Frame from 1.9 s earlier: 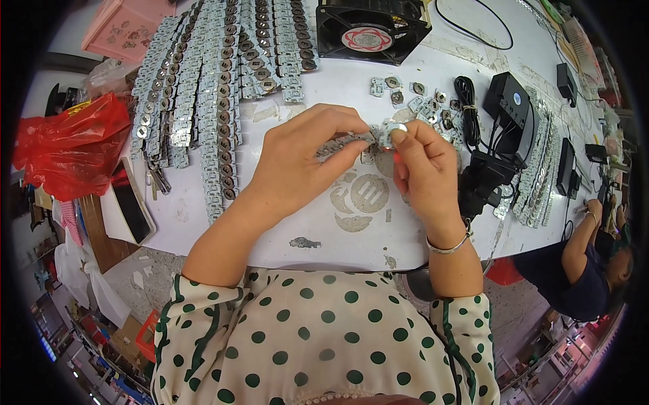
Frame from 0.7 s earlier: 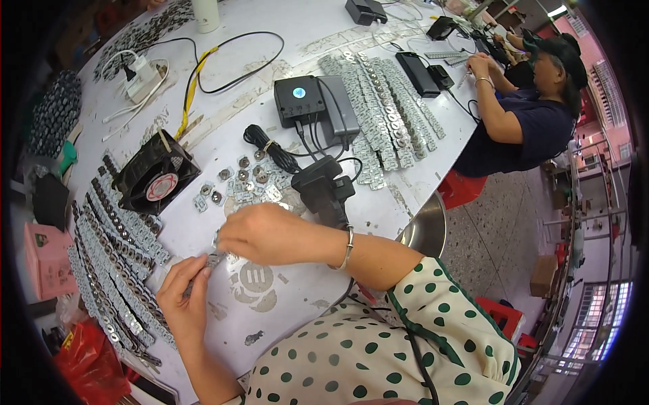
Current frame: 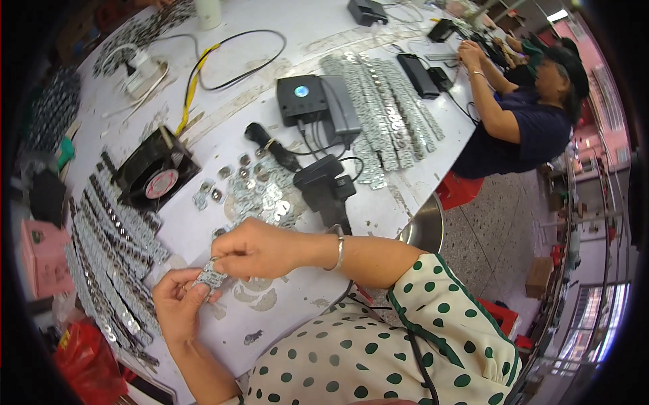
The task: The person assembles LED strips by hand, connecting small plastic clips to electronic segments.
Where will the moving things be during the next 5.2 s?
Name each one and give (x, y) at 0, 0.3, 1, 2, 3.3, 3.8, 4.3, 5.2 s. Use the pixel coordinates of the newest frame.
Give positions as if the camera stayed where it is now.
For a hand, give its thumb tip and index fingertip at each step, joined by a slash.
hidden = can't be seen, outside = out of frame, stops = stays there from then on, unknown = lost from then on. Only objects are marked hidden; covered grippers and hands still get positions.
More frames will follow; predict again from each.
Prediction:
short pale blue LED circuit strip: (206, 278) (218, 246) (217, 238) (217, 253) (214, 258) (219, 262) (204, 256) (207, 255)
silver coin cell battery: (228, 229) (229, 229) (232, 223) (230, 226) (236, 238) (234, 244) (227, 225) (233, 222)
left hand: (204, 283)/(199, 273) (213, 260)/(206, 246) (211, 254)/(206, 242) (221, 257)/(215, 243) (219, 260)/(213, 249) (220, 265)/(214, 255) (212, 256)/(201, 243) (215, 252)/(210, 235)
right hand: (220, 270)/(231, 271) (231, 234)/(245, 240) (232, 229)/(241, 238) (232, 232)/(240, 239) (238, 238)/(243, 239) (231, 248)/(239, 253) (225, 227)/(234, 237) (237, 229)/(238, 227)

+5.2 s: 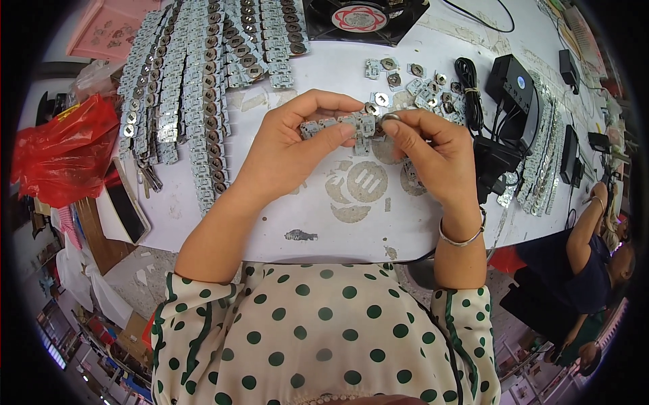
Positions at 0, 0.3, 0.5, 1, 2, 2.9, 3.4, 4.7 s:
short pale blue LED circuit strip: (337, 126) (342, 133) (341, 139) (347, 125) (353, 137) (360, 122) (362, 131) (368, 127)
silver coin cell battery: (389, 118) (374, 134) (387, 139) (387, 121) (378, 138) (388, 122) (403, 121) (393, 119)
left hand: (352, 131)/(357, 109) (346, 141)/(347, 122) (344, 150)/(351, 128) (352, 135)/(355, 115) (352, 143)/(350, 124) (354, 133)/(357, 113) (361, 137)/(366, 116) (352, 138)/(355, 117)
right hand: (389, 128)/(388, 126) (374, 139)/(372, 144) (384, 136)/(378, 152) (386, 123)/(382, 136) (380, 142)/(375, 149) (387, 123)/(382, 138) (400, 128)/(405, 138) (389, 124)/(384, 138)

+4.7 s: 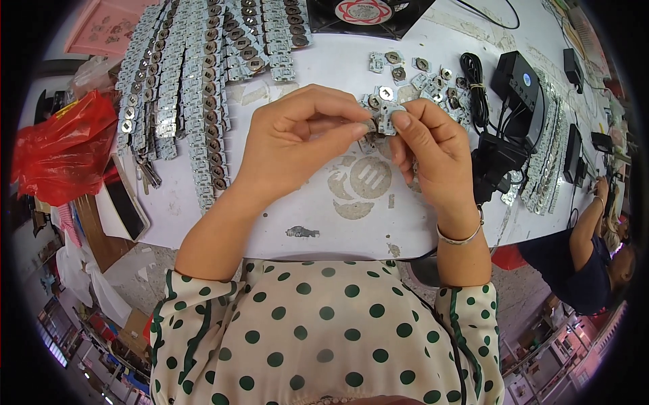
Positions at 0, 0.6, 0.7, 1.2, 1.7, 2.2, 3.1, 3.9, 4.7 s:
short pale blue LED circuit strip: (373, 123) (377, 123) (378, 124) (364, 133) (374, 133) (384, 111) (381, 116) (384, 117) hidden
silver coin cell battery: (399, 114) (391, 117) (392, 117) (381, 132) (384, 126) (397, 108) (397, 115) (397, 116) (432, 108)
left hand: (356, 133)/(359, 112) (357, 133)/(363, 116) (358, 135)/(364, 119) (358, 138)/(363, 120) (357, 139)/(369, 116) (355, 130)/(361, 109) (359, 131)/(366, 110) (364, 133)/(369, 113) (351, 118)/(356, 83)
right hand: (394, 119)/(389, 134) (391, 118)/(383, 133) (389, 118)/(384, 132) (387, 141)/(384, 142) (385, 129)/(378, 142) (394, 111)/(385, 131) (395, 117)/(380, 127) (398, 113)/(383, 127) (425, 115)/(434, 120)

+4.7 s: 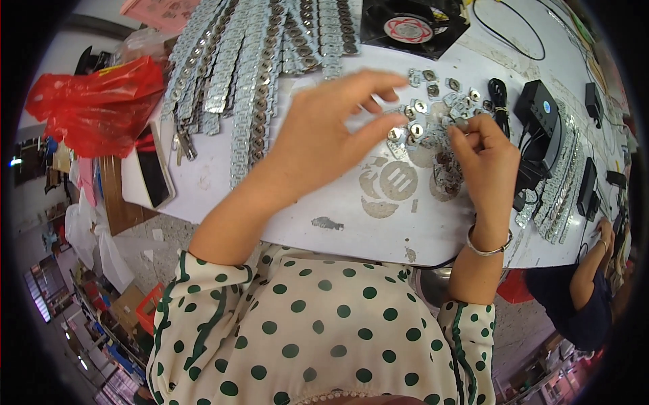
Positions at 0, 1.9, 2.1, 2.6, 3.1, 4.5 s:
long pale blue LED circuit strip: (331, 32) (315, 79) (334, 107) (342, 130) (344, 144) (344, 141)
silver coin cell battery: (459, 125) hidden (396, 114) (409, 125) (406, 148) (406, 144)
left hand: (390, 120)/(398, 90) (332, 116)/(323, 93) (338, 121)/(333, 95) (361, 138)/(370, 116) (372, 161)/(371, 156) (366, 145)/(361, 140)
right hand: (453, 130)/(461, 135) (515, 207)/(507, 166) (404, 113)/(387, 100) (411, 131)/(398, 134) (402, 155)/(397, 164) (408, 151)/(404, 149)

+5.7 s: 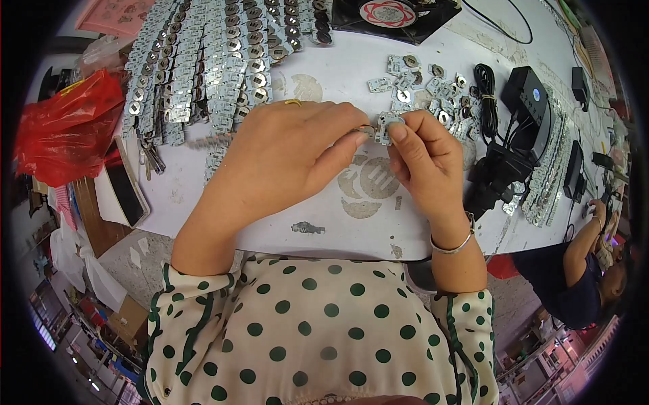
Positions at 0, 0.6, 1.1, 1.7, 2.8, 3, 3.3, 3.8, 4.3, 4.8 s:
long pale blue LED circuit strip: (294, 135) (292, 130) (309, 140) (320, 144) (212, 124) (238, 127) (312, 159) (329, 148) (318, 134) (317, 140)
silver coin cell battery: (396, 127) (398, 122) (386, 137) (394, 129) (429, 105) (394, 126) (386, 148) (401, 138) (407, 125) (416, 117)
left hand: (350, 142)/(354, 127) (359, 136)/(367, 119) (345, 143)/(335, 137) (352, 146)/(353, 137) (295, 123)/(290, 118) (306, 129)/(314, 113) (347, 156)/(341, 147) (365, 158)/(365, 152) (362, 133)/(362, 115) (353, 143)/(358, 128)
right hand: (392, 129)/(388, 143) (396, 126)/(395, 137) (387, 149)/(384, 141) (391, 134)/(383, 149) (424, 116)/(430, 115) (397, 138)/(396, 127) (385, 162)/(379, 154) (400, 140)/(395, 152) (400, 130)/(401, 142) (407, 132)/(413, 133)

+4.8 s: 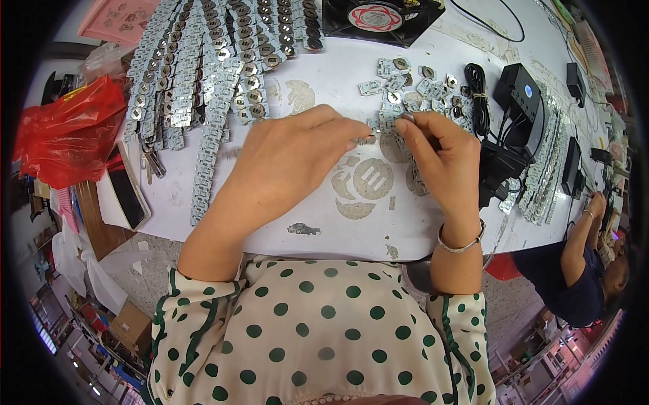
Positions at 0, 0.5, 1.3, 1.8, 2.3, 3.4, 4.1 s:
long pale blue LED circuit strip: (309, 143) (313, 143) (306, 161) (319, 128) (316, 133) (321, 138) (323, 136)
silver coin cell battery: (407, 118) (389, 146) (385, 165) (397, 127) (406, 120) (397, 128) (397, 126)
left hand: (344, 145)/(348, 130) (343, 154)/(340, 137) (345, 180)/(345, 161) (354, 134)/(357, 118) (351, 137)/(370, 124) (356, 152)/(358, 133) (359, 142)/(366, 128)
right hand: (397, 133)/(404, 134) (386, 153)/(378, 156) (381, 160)/(377, 173) (388, 135)/(391, 147) (402, 125)/(405, 139) (390, 137)/(389, 150) (395, 130)/(392, 137)

